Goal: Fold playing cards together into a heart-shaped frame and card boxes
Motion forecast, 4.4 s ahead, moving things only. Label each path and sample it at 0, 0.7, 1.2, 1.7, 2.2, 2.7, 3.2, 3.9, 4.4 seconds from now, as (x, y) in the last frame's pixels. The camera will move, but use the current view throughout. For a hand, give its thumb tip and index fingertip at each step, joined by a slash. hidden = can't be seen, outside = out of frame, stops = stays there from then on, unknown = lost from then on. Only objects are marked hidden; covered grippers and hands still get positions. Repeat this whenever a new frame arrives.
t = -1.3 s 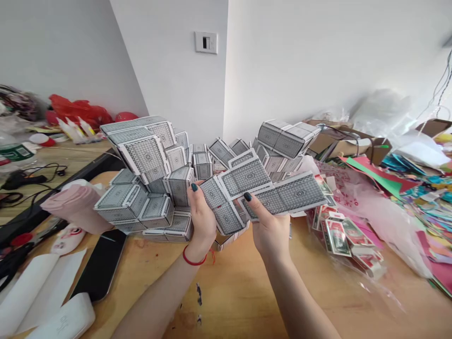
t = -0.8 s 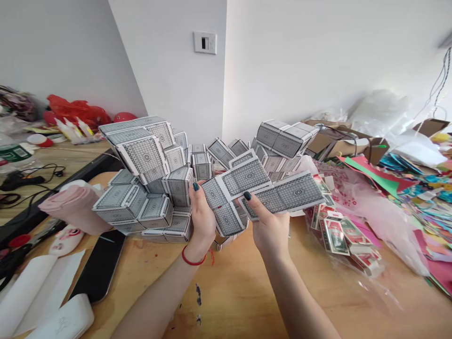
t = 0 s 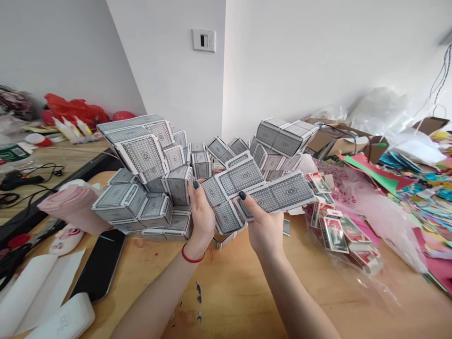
joined grey playing card box piece: (244, 192) (243, 191) (241, 192) (239, 193) (238, 194) (239, 193) (239, 193) (238, 194) (227, 188)
left hand: (195, 186)/(204, 181) (195, 183)/(206, 180) (193, 185)/(202, 181) (194, 183)/(203, 181) (194, 181)/(203, 180) (194, 183)/(203, 181) (195, 183)/(205, 181) (197, 183)/(206, 182) (182, 178)/(195, 173)
right hand: (246, 195)/(254, 180) (245, 195)/(255, 180) (243, 195)/(251, 180) (239, 197)/(250, 180) (238, 198)/(247, 182) (240, 197)/(244, 184) (239, 196)/(246, 183) (237, 198)/(247, 184) (219, 217)/(224, 188)

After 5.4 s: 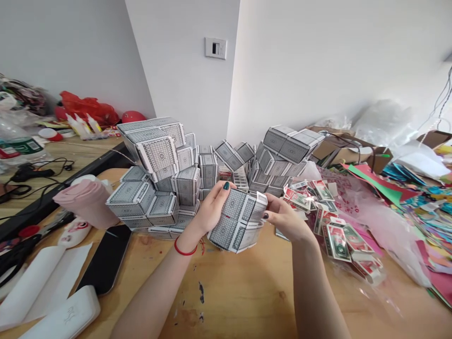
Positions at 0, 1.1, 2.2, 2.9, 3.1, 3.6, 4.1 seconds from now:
joined grey playing card box piece: (239, 219) (252, 237) (245, 223) (247, 231) (248, 231) (249, 234) (255, 234)
left hand: (228, 187)/(237, 189) (237, 195)/(239, 199) (221, 183)/(226, 187) (225, 185)/(231, 191) (226, 187)/(232, 191) (231, 191)/(234, 195) (238, 194)/(239, 194)
right hand: (264, 214)/(255, 202) (256, 211)/(258, 213) (255, 226)/(241, 216) (243, 227)/(241, 210) (245, 227)/(240, 211) (245, 229)/(241, 214) (250, 229)/(244, 212)

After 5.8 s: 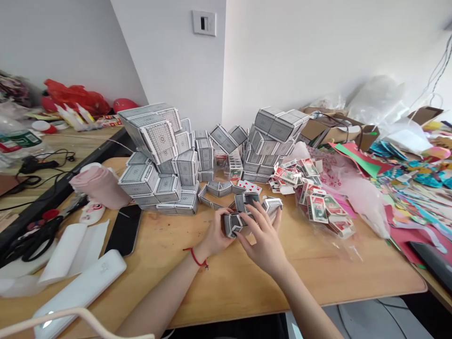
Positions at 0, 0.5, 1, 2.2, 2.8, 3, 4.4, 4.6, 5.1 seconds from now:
joined grey playing card box piece: (245, 213) (251, 209) (251, 211) (251, 211) (251, 210) (250, 211) (248, 204) (249, 205) (255, 205)
left hand: (237, 236)/(230, 215) (242, 233)/(238, 214) (243, 236)/(238, 214) (244, 232)/(238, 212) (240, 230)/(239, 211) (239, 230)/(240, 212) (234, 228)/(240, 215) (233, 228)/(241, 215) (235, 232)/(236, 209)
right hand: (242, 232)/(240, 218) (243, 226)/(265, 214) (242, 227)/(269, 205) (243, 229)/(275, 214) (240, 227)/(265, 207) (240, 228)/(264, 206) (244, 223)/(263, 204) (243, 224)/(264, 204) (252, 229)/(270, 200)

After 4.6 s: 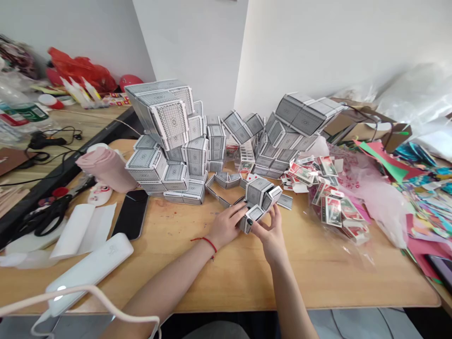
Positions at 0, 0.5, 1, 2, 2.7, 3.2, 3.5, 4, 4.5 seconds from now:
joined grey playing card box piece: (259, 201) (267, 202) (238, 199) (233, 195) (237, 199) stops
left hand: (241, 222)/(250, 210) (244, 228)/(247, 204) (229, 214)/(229, 193) (213, 198)/(216, 197) (225, 204)/(225, 191) (227, 207)/(226, 191) (226, 207)/(226, 194) (229, 210)/(225, 193) (226, 209)/(218, 192)
right hand: (253, 221)/(275, 201) (263, 227)/(283, 198) (242, 232)/(258, 186) (242, 203)/(236, 193) (248, 199)/(237, 190) (249, 197)/(238, 190) unknown

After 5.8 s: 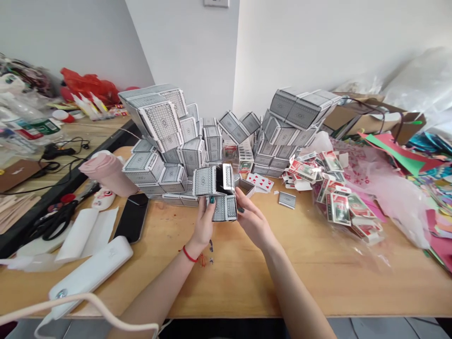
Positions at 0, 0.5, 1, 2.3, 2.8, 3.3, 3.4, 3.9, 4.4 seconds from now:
joined grey playing card box piece: (218, 190) (216, 189) (225, 189) (220, 215) (219, 214) (219, 214) (218, 214) (217, 209) (219, 214)
right hand: (239, 209)/(235, 187) (234, 218)/(233, 196) (241, 211)/(238, 195) (236, 230)/(238, 210) (237, 230)/(231, 212) (235, 229)/(233, 213) (233, 228)/(233, 211) (235, 222)/(240, 206) (238, 235)/(245, 197)

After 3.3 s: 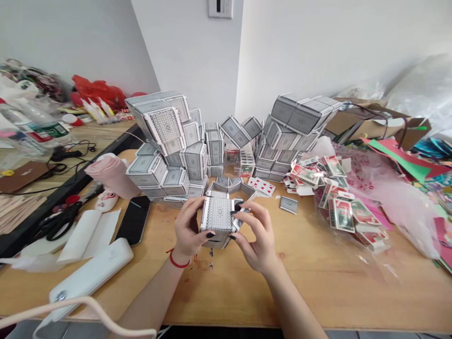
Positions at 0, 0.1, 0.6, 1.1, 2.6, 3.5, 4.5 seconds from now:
joined grey playing card box piece: (220, 218) (219, 217) (217, 212) (220, 217) (227, 198) (219, 193) (234, 215)
left hand: (213, 235)/(210, 199) (213, 234)/(209, 199) (213, 236)/(199, 198) (212, 245)/(205, 200) (222, 230)/(224, 227) (226, 215)/(217, 193) (229, 225)/(234, 200)
right hand: (235, 233)/(234, 217) (234, 232)/(234, 215) (235, 226)/(241, 209) (238, 239)/(246, 201) (253, 218)/(251, 208) (232, 225)/(240, 192) (246, 217)/(258, 191)

